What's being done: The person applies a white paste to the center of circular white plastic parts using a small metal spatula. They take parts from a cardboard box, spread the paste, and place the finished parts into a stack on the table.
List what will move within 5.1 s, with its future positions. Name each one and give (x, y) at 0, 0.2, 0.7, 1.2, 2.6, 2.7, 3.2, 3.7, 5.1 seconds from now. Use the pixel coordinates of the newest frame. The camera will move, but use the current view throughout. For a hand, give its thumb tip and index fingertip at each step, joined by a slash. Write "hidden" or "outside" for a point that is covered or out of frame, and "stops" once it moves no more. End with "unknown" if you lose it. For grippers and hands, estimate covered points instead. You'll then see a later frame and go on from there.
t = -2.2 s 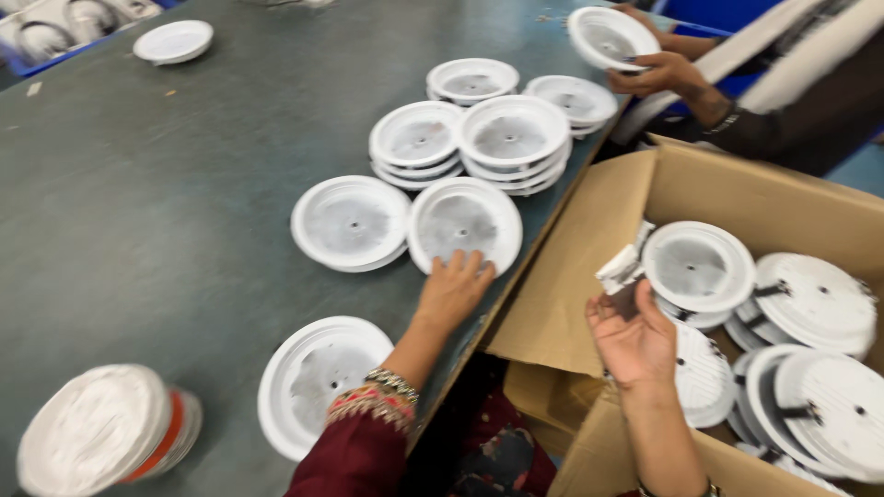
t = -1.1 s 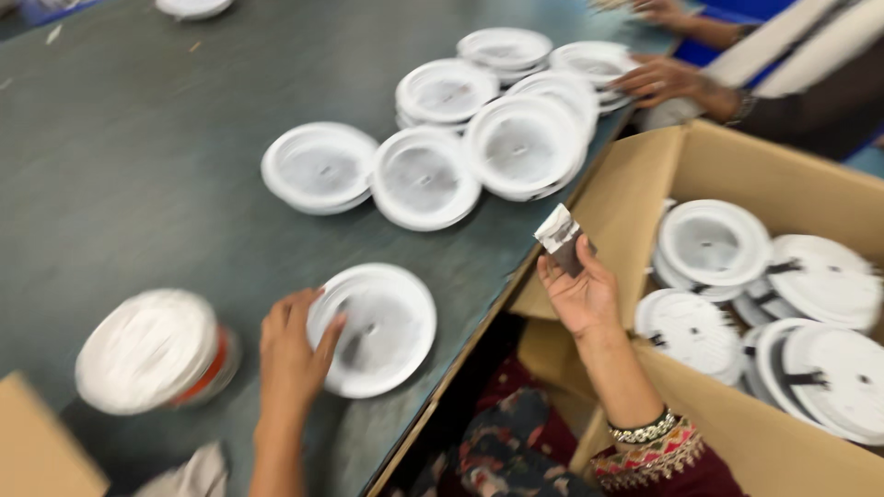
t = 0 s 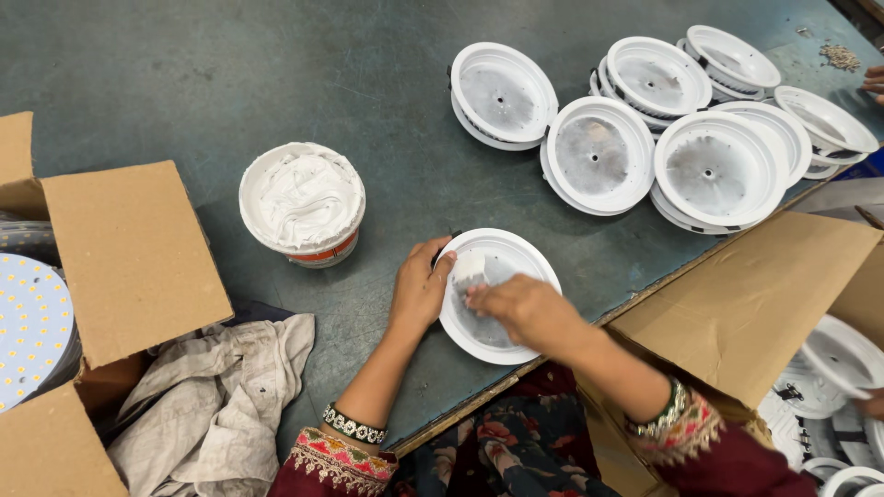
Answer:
small metal spatula: (472, 286) (471, 336) (470, 268) (520, 312) (579, 261) (581, 254) (371, 191) (316, 176) (379, 185)
round white plastic housing: (497, 295) (494, 299) (490, 297) (493, 298) (486, 275) (484, 269) (486, 278) stops
left hand: (449, 253)/(447, 240) (447, 252)/(447, 239) (447, 253)/(449, 237) (450, 252)/(452, 237) (434, 269)/(418, 242) (436, 288)/(414, 254) (395, 285)/(387, 263) (405, 272)/(398, 257) (408, 268)/(402, 256)
right hand: (488, 310)/(472, 304) (509, 335)/(480, 331) (501, 275)/(475, 272) (546, 329)/(524, 321) (593, 267)/(588, 255) (601, 253)/(594, 246) (423, 206)/(388, 198) (354, 185)/(341, 178) (383, 163)/(376, 159)

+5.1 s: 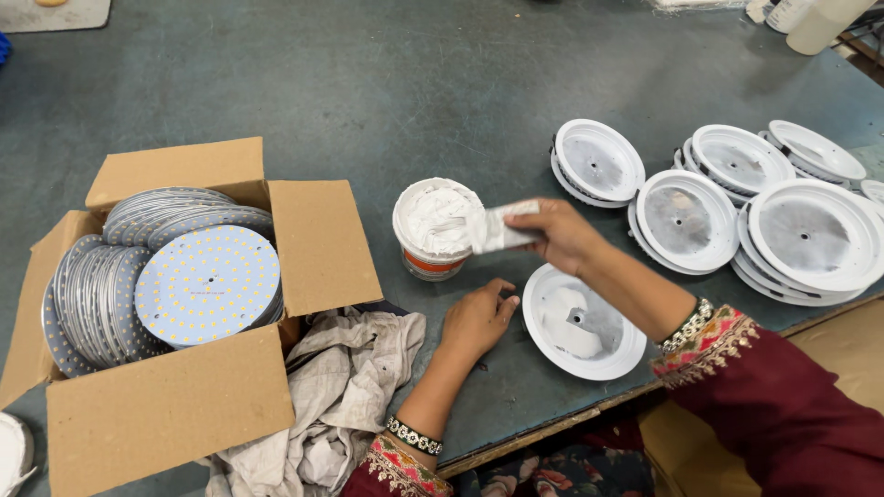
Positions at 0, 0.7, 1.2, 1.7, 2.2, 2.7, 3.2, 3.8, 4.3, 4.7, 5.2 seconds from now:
small metal spatula: (504, 228) (599, 305) (577, 304) (571, 289) (589, 327) (603, 308) (592, 299) (625, 289) (587, 291) (563, 283) (560, 278)
left hand: (515, 301)/(508, 291) (548, 284)/(541, 288) (547, 288)/(546, 286) (544, 287)/(544, 284) (543, 288)/(544, 285) (546, 288)/(546, 286) (546, 290)/(548, 286) (528, 292)/(527, 282) (533, 289)/(513, 287) (535, 289)/(538, 281) (530, 284)/(535, 276)
right hand: (512, 210)/(504, 207) (613, 320)/(597, 301) (588, 339)/(571, 312) (595, 311)/(574, 292) (610, 341)/(589, 329) (631, 327)/(604, 315) (630, 318)/(604, 302) (633, 303)/(625, 286) (597, 301)/(588, 288) (582, 299)/(567, 286) (577, 291)/(562, 280)

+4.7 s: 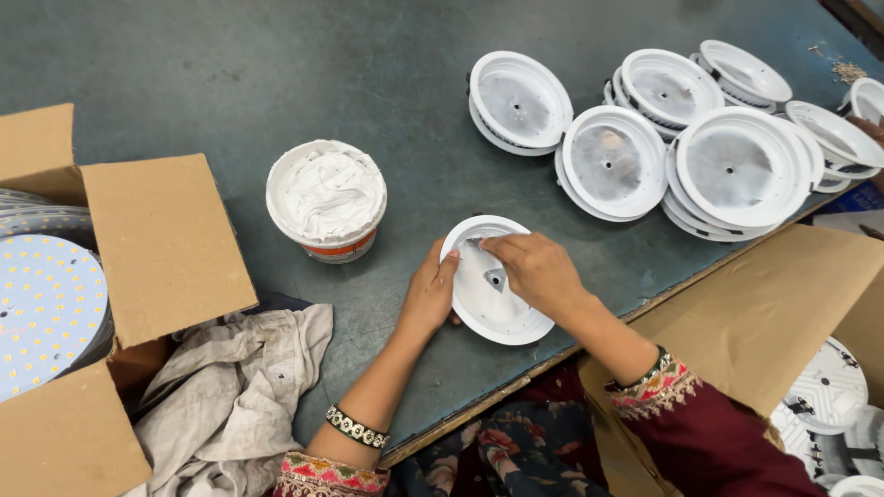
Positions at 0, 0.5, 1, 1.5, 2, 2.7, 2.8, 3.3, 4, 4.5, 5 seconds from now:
small metal spatula: (479, 243) (476, 238) (495, 243) (540, 278) (463, 245) (446, 245) (453, 258) (461, 226) (479, 234) (489, 253) (520, 229)
round white plastic housing: (497, 279) (494, 279) (497, 278) (497, 275) (481, 265) (477, 265) stops
left hand: (452, 253)/(458, 242) (446, 249)/(454, 237) (445, 248)/(456, 237) (442, 251)/(449, 238) (427, 250)/(417, 251) (431, 252)/(426, 250) (430, 252)/(425, 249) (429, 247)/(424, 242) (425, 246)/(420, 244) (423, 244)/(418, 246) (436, 285)/(405, 258)
right hand: (501, 259)/(484, 246) (496, 250)/(478, 240) (513, 255)/(497, 242) (557, 284)/(538, 271) (484, 252)/(468, 243) (472, 261)/(446, 254) (477, 270)/(448, 266) (489, 246)/(464, 233) (510, 251)/(484, 239) (514, 276)/(490, 257) (535, 229)/(528, 217)

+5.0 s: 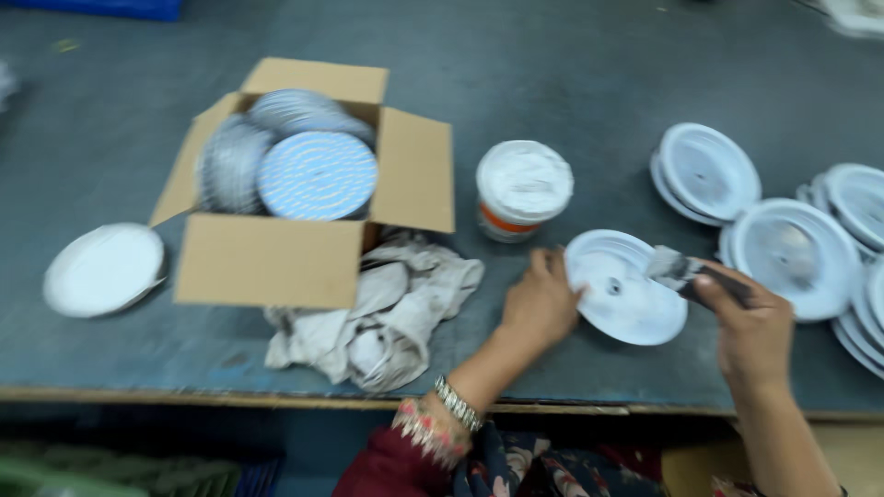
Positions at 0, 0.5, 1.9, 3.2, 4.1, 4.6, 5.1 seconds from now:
small metal spatula: (687, 275) (694, 256) (572, 167) (548, 172) (565, 149) (597, 116) (585, 178)
round LED board: (318, 175) (329, 159) (438, 194) stops
left hand: (584, 289)/(563, 258) (353, 207)/(314, 116) (384, 214)/(413, 130) (389, 215)/(415, 134) stops
right hand: (703, 280)/(700, 267) (717, 259)/(705, 243) (613, 176)/(582, 166) (565, 178)/(550, 171) (579, 150)/(566, 141) (621, 120)/(614, 111) (598, 169)/(583, 168)

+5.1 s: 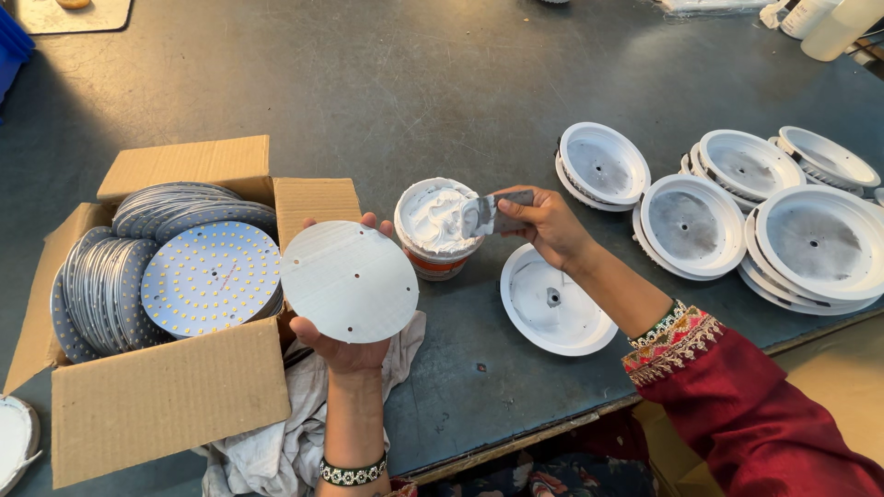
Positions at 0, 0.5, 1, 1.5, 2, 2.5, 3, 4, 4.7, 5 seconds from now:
small metal spatula: (495, 211) (487, 187) (540, 252) (542, 244) (518, 267) (509, 309) (530, 266) outside (552, 282) (545, 321)
round LED board: (349, 282) (385, 290) (518, 292) (532, 295) (511, 282) (495, 270) (499, 286) (529, 261) (527, 304) (520, 299)
left hand: (292, 328)/(311, 224) (311, 318)/(371, 230) (492, 322)/(497, 220) (514, 320)/(520, 228) (509, 314)/(485, 224) (482, 295)/(461, 218) (446, 291)/(492, 220) (466, 254)/(502, 199) (505, 301)/(521, 239) (493, 289)/(510, 236)
right hand: (503, 201)/(490, 201) (505, 185)/(490, 178) (571, 273)/(557, 250) (576, 270)/(563, 246) (542, 289)/(530, 267) (542, 339)/(528, 316) (561, 294)/(549, 271) outside (572, 305)/(569, 284) (567, 346)/(557, 327)

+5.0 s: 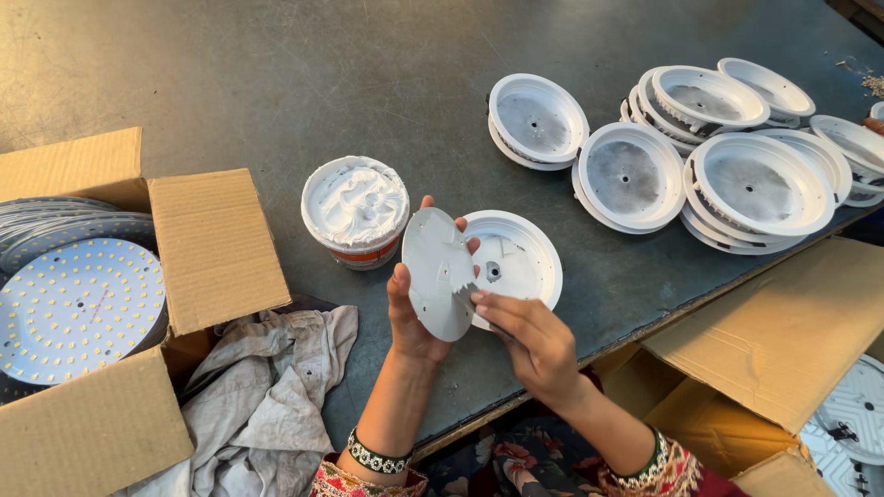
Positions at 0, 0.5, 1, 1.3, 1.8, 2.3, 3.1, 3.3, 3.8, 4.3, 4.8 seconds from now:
small metal spatula: (470, 293) (471, 259) (460, 297) (442, 255) (466, 310) (450, 379) (456, 300) (454, 332) (473, 312) (468, 335) (642, 288)
round LED board: (439, 273) (443, 278) (415, 272) (421, 275) (414, 276) (424, 279) (443, 292) (436, 293) (446, 290) (445, 289) (474, 301)
left hand: (399, 270)/(426, 203) (410, 278)/(433, 205) (381, 274)/(385, 204) (383, 281)/(394, 204) (381, 289)/(373, 210) (384, 293)/(394, 209) (420, 309)/(418, 218) (413, 307)/(413, 223) (400, 294)/(422, 219) (414, 299)/(412, 226) (439, 298)/(456, 226)
right hand: (496, 315)/(481, 299) (495, 282)/(486, 262) (490, 305)/(477, 289) (475, 270)/(459, 254) (499, 336)/(480, 317) (497, 392)/(477, 378) (492, 321)/(477, 304) (488, 353)/(471, 337) (508, 335)/(492, 316) (495, 367)/(487, 347) (638, 301)/(630, 281)

